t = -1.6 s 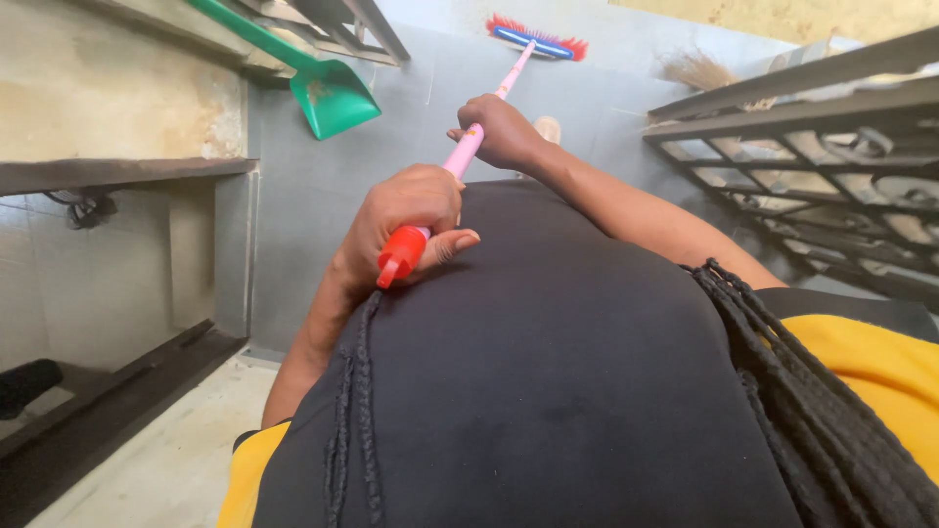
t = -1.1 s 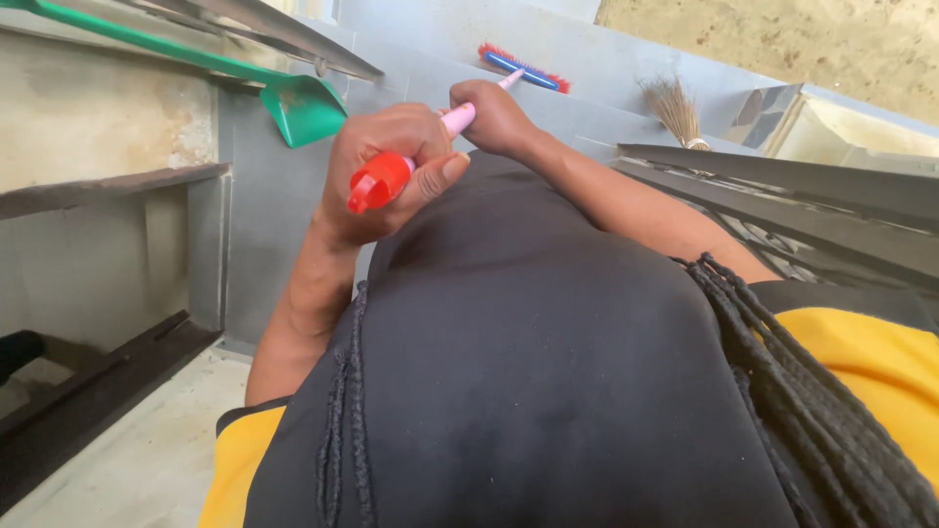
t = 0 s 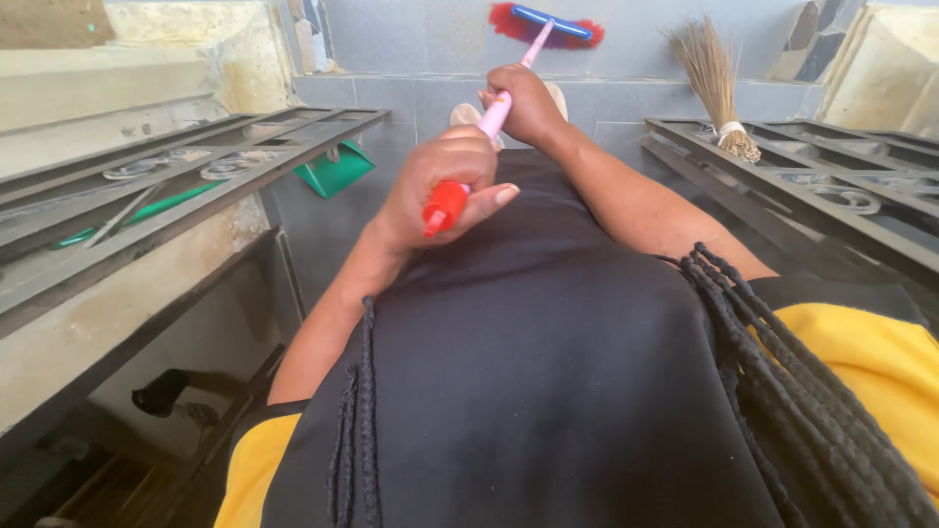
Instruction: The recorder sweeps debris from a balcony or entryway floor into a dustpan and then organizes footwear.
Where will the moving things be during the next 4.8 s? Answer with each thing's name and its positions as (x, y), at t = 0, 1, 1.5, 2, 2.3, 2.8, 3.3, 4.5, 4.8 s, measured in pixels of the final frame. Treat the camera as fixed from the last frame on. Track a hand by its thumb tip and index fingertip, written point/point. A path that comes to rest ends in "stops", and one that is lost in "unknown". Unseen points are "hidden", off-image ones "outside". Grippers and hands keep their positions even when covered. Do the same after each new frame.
pink-handled broom with red bristles: (500, 106) (502, 69) (480, 60) (403, 74) (378, 75) (345, 78) (357, 89) outside outside
left hand: (515, 197)/(467, 197) (540, 176)/(480, 184) (553, 69)/(496, 87) (457, 48)/(399, 91) (384, 131)/(336, 167) (335, 125)/(298, 158) (360, 154)/(309, 174) outside outside
right hand: (481, 99)/(502, 101) (472, 78)/(494, 74) (459, 72)/(468, 66) (397, 92)/(414, 85) (374, 83)/(399, 78) (359, 91)/(375, 86) (366, 107)/(387, 99) outside/(579, 2) outside

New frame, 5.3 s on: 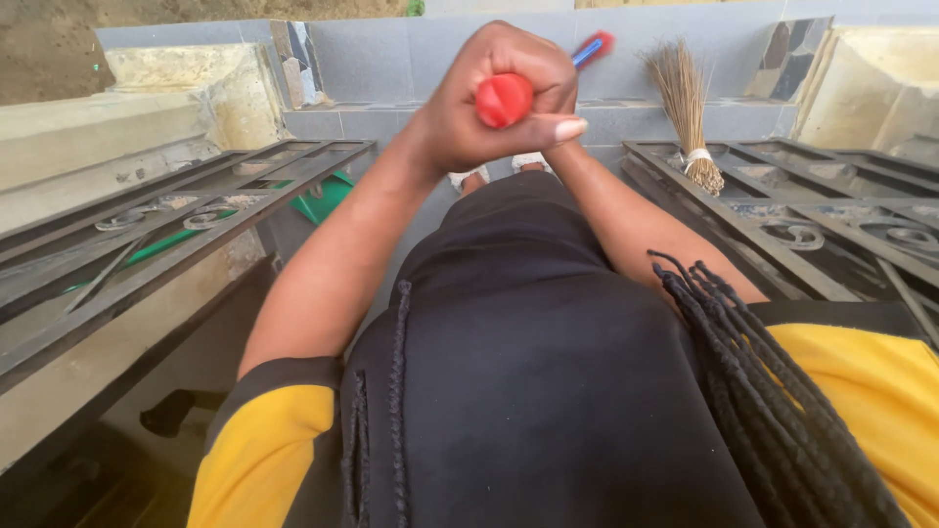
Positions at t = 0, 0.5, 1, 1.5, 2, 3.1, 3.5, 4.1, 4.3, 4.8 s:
pink-handled broom with red bristles: (525, 85) (431, 80) (418, 118) (375, 139) (341, 156) (238, 189) (251, 161) (274, 180) (325, 179) (396, 115)
left hand: (572, 130)/(500, 118) (499, 225)/(428, 200) (469, 153)/(416, 166) (482, 290)/(414, 287) (388, 220)/(346, 242) (227, 273)/(205, 297) (240, 224)/(220, 248) (212, 300)/(189, 313) (274, 249)/(248, 265) (373, 248)/(327, 250)
right hand: (501, 66)/(514, 74) (409, 65)/(431, 68) (396, 107)/(403, 107) (373, 126)/(385, 124) (351, 154)/(360, 148) (281, 190)/(284, 180) (288, 162)/(293, 153) (309, 177)/(324, 168) (349, 172)/(368, 170) (402, 111)/(422, 110)

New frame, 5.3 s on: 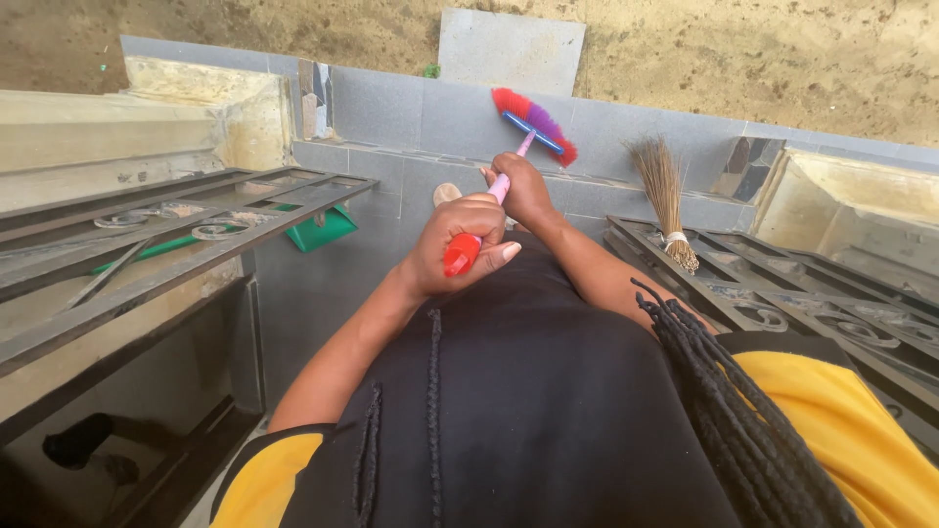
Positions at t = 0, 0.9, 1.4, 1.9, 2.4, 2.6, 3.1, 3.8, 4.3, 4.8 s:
pink-handled broom with red bristles: (500, 185) (475, 203) (409, 266) (352, 384) (280, 501) (232, 517) outside (60, 497) outside outside
left hand: (516, 253)/(474, 251) (474, 364)/(430, 371) (445, 293)/(434, 302) outside/(320, 503) outside outside outside outside outside outside
right hand: (481, 173)/(498, 179) (442, 177)/(476, 167) (415, 233)/(420, 223) (376, 313)/(376, 293) (331, 410)/(324, 390) (285, 458)/(278, 442) (210, 488)/(192, 476) (140, 450)/(113, 459) (91, 401)/(81, 396) (28, 383)/(8, 353)

